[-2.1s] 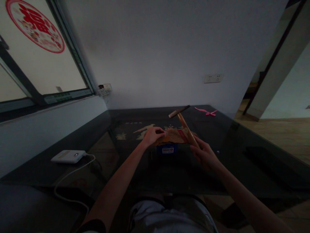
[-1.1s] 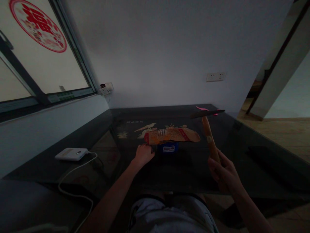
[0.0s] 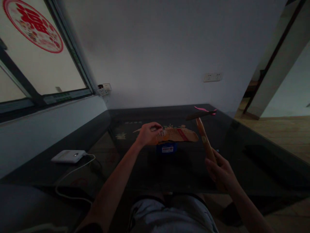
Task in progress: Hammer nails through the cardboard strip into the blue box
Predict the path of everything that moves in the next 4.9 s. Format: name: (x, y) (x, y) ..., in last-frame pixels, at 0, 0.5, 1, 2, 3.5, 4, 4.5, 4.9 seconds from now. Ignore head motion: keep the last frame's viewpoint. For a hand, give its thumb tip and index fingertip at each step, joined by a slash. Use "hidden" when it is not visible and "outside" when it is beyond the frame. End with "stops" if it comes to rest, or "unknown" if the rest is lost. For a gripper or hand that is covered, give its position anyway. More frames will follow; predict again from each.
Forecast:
wooden-handled hammer: (204, 138) (202, 138) (199, 134) (185, 134) (186, 134) (188, 131) (186, 134) (186, 134)
right hand: (205, 159)/(205, 147) (205, 160)/(204, 147) (202, 154)/(201, 141) (198, 153)/(189, 139) (196, 155)/(190, 141) (198, 152)/(194, 138) (196, 155)/(190, 144) (198, 156)/(190, 143)

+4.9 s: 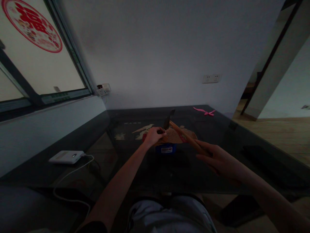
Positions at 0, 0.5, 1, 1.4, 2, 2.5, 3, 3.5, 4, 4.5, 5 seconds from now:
wooden-handled hammer: (185, 135) (185, 137) (199, 136) (204, 145) (203, 146) (203, 146) (204, 146) (204, 147) (204, 147) (201, 147) (200, 146)
metal nail: hidden hidden hidden hidden hidden (139, 153) (146, 162) (149, 151) (166, 126) (168, 132) (168, 133)
left hand: (166, 134)/(165, 134) (166, 134)/(165, 134) (145, 127)/(144, 122) (135, 152)/(136, 151) (139, 156)/(139, 154) (139, 153)/(139, 153) (143, 160)/(143, 160) (149, 154)/(149, 151) (166, 125)/(165, 125) (169, 131)/(168, 131) (169, 132)/(168, 132)
right hand: (197, 156)/(189, 144) (196, 157)/(190, 144) (208, 160)/(205, 145) (211, 170)/(209, 157) (210, 171)/(208, 158) (211, 172)/(209, 158) (211, 172)/(210, 158) (211, 173)/(209, 159) (210, 172)/(209, 158) (207, 170)/(205, 157) (206, 170)/(203, 156)

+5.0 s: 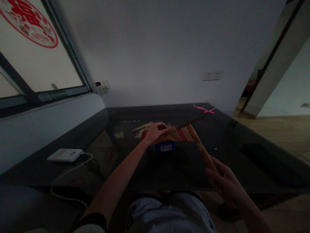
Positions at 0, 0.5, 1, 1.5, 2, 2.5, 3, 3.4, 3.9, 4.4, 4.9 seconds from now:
wooden-handled hammer: (199, 144) (195, 138) (188, 132) (188, 132) (191, 133) (207, 139) (205, 146) (210, 145) (209, 144) (202, 139) (200, 140)
metal nail: hidden hidden hidden hidden hidden hidden hidden (136, 150) (146, 148) (170, 125) (171, 129)
left hand: (169, 130)/(167, 130) (168, 131)/(167, 130) (167, 132)/(167, 131) (167, 131)/(167, 130) (167, 131)/(167, 130) (135, 128)/(135, 126) (137, 151)/(137, 149) (136, 149)/(137, 150) (143, 145)/(144, 142) (169, 124)/(171, 122) (170, 128)/(171, 126)
right hand: (205, 168)/(203, 154) (202, 159)/(199, 146) (199, 150)/(192, 138) (200, 151)/(193, 137) (201, 153)/(195, 139) (217, 164)/(214, 149) (214, 170)/(212, 157) (216, 168)/(215, 157) (215, 167)/(213, 155) (209, 162)/(207, 149) (208, 163)/(205, 149)

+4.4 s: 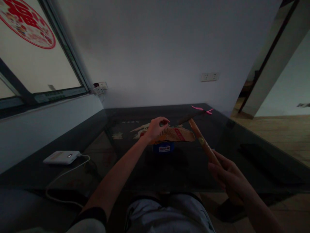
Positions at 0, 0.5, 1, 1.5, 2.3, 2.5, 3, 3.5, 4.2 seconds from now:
wooden-handled hammer: (201, 139) (198, 141) (195, 133) (188, 131) (189, 130) (188, 134) stops
metal nail: (169, 126) (169, 130) (168, 131) stops
left hand: (167, 125)/(169, 123) (168, 128)/(170, 127) (168, 131)/(168, 129) (168, 132)/(167, 131) stops
right hand: (207, 162)/(206, 149) (206, 164)/(203, 150) (204, 155)/(200, 140) (201, 151)/(192, 137) (202, 151)/(193, 136) (201, 152)/(192, 140) stops

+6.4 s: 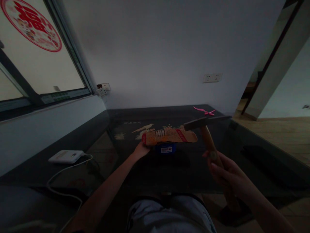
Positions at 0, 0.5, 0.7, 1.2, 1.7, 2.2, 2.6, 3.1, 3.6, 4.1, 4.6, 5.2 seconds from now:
wooden-handled hammer: (211, 149) (214, 157) (215, 157) (212, 150) (206, 149) (201, 141) (196, 135) (194, 130) (192, 129) (192, 129) (202, 130) (207, 164)
metal nail: hidden hidden hidden (168, 128) (172, 130) (172, 131) (171, 132) (172, 132) (172, 133) (171, 132) (174, 133) (174, 133)
right hand: (208, 164)/(204, 156) (212, 171)/(206, 163) (213, 168)/(207, 162) (210, 160)/(206, 157) (206, 160)/(200, 156) (200, 151)/(198, 149) (197, 147)/(198, 147) (197, 141)/(199, 142) (195, 137)/(198, 138) (196, 138)/(197, 139) (207, 141)/(209, 141) (215, 173)/(211, 169)

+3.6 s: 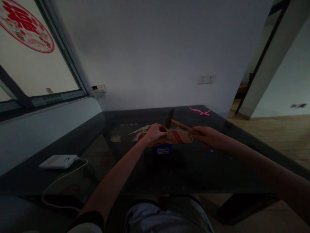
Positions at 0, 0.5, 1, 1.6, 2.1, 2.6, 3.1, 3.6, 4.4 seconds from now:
wooden-handled hammer: (187, 129) (187, 130) (197, 130) (202, 163) (200, 170) (200, 161) (194, 151) (190, 148) (191, 147)
cardboard strip with red print: (166, 137) (166, 137) (166, 137) (166, 137) (171, 135) (193, 128) (195, 127) stops
small blue box: (162, 150) (162, 150) (162, 150) (162, 150) (168, 148) (188, 139) stops
left hand: (166, 132)/(167, 132) (167, 133)/(167, 133) (152, 126)/(152, 123) (143, 152)/(144, 147) (162, 149)/(162, 141) (184, 140)/(182, 137) (179, 142)/(178, 137) (177, 145)/(179, 143) (178, 144)/(180, 142)
right hand: (190, 137)/(193, 138) (191, 138)/(192, 139) (201, 140)/(203, 141) (210, 172)/(206, 168) (206, 176)/(203, 170) (203, 164)/(203, 161) (196, 153)/(196, 151) (192, 150)/(192, 147) (193, 149)/(192, 147)

